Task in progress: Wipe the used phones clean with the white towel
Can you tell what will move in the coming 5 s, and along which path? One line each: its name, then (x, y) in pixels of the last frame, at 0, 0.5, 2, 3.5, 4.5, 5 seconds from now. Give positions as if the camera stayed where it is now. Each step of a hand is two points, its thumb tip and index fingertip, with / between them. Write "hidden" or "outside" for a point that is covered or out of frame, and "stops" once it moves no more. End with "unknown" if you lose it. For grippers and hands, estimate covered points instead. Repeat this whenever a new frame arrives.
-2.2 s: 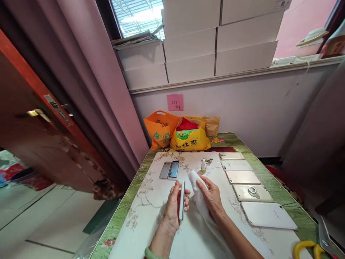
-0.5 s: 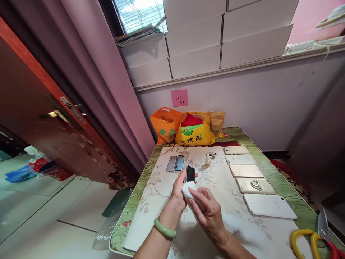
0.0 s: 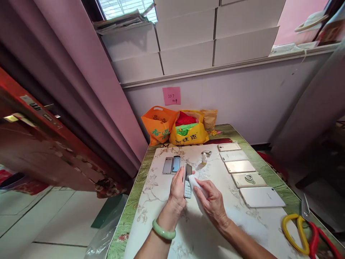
white keypad phone: (188, 181) (192, 188) (189, 182) (191, 190) (194, 189) (194, 195)
white towel: (196, 189) (209, 200) (208, 196) (234, 204) (231, 200) (237, 208)
left hand: (184, 168)/(188, 168) (189, 172)/(192, 173) (189, 169)/(190, 173) (183, 172)/(189, 175) (192, 180)/(194, 179) (194, 183)/(194, 184)
right hand: (197, 187)/(194, 179) (196, 168)/(194, 163) (197, 166)/(196, 160) (196, 181)/(193, 175) (202, 176)/(202, 167) (198, 185)/(195, 179)

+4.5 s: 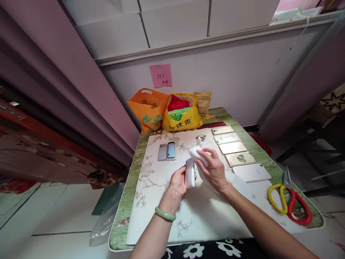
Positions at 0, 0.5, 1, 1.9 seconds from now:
white keypad phone: (190, 173) (190, 178) (189, 181) (186, 170)
white towel: (226, 180) (231, 186) (231, 185) (208, 179)
right hand: (198, 160)/(197, 152) (194, 170)/(190, 163) (196, 171)/(191, 165) (199, 157)/(196, 153)

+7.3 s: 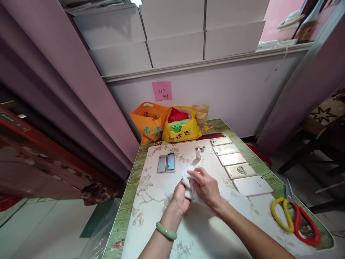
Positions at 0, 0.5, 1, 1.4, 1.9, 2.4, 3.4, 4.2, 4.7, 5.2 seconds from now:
white keypad phone: (188, 189) (188, 180) (183, 179) (187, 191) (193, 176) (189, 170) (190, 180) (187, 173) (186, 186) (200, 181)
white towel: (226, 198) (202, 202) (204, 210) (215, 203) (201, 218) (205, 216) (202, 211) (196, 219) (211, 230) (214, 227)
left hand: (188, 176)/(191, 177) (189, 173)/(187, 170) (186, 173)/(186, 173) (192, 176)/(188, 184) (186, 171)/(188, 174) (188, 168)/(188, 170) unknown
right hand: (192, 178)/(188, 173) (195, 175)/(193, 178) (192, 180)/(189, 184) (195, 186)/(197, 191) (205, 169)/(196, 173) (195, 169)/(190, 172) (200, 169)/(195, 178) (193, 181)/(186, 185) (194, 191)/(191, 192) (211, 176)/(201, 176)

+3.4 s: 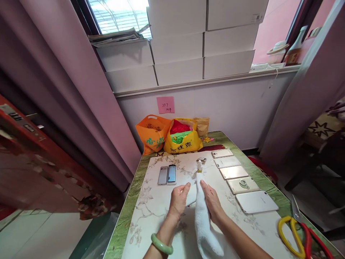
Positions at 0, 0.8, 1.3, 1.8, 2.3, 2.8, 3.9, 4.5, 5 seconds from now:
white keypad phone: (191, 193) (188, 185) (187, 199) (202, 194) (203, 189) (191, 195) (181, 201) (184, 208) (180, 207)
white towel: (204, 227) (198, 235) (214, 250) (217, 246) (220, 251) (215, 238) (215, 236) (208, 240) (206, 239)
right hand: (201, 181)/(197, 190) (195, 193)/(188, 198) (196, 205)/(193, 207) (213, 188)/(203, 189) (211, 189)/(200, 192) (215, 187)/(210, 185) (218, 186)/(209, 181) (209, 192)/(209, 183) (201, 215)/(196, 212)

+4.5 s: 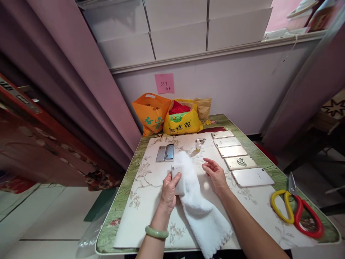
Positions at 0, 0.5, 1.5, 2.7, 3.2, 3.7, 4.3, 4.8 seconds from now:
white keypad phone: (177, 178) (174, 177) (170, 184) hidden (169, 192) (152, 173) (189, 172) (185, 174)
white towel: (198, 205) (196, 204) (203, 211) (191, 204) (194, 216) (188, 189) (195, 200) (190, 203)
left hand: (182, 174)/(181, 170) (170, 169)/(174, 170) (175, 177)/(173, 175) unknown
right hand: (203, 166)/(204, 159) (193, 183)/(188, 182) (195, 190)/(199, 187) (236, 200)/(229, 202) (188, 175)/(191, 169) (208, 164)/(209, 171) (203, 164)/(199, 159) (183, 182)/(185, 165)

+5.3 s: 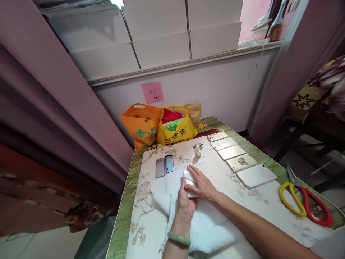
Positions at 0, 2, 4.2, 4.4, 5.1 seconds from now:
white keypad phone: (190, 183) (191, 192) (191, 192) (192, 190) (190, 189)
white towel: (203, 217) (214, 233) stops
right hand: (186, 182)/(187, 166) (186, 200)/(183, 181) (186, 209)/(183, 182) (196, 188)/(186, 177) (184, 186)/(180, 175)

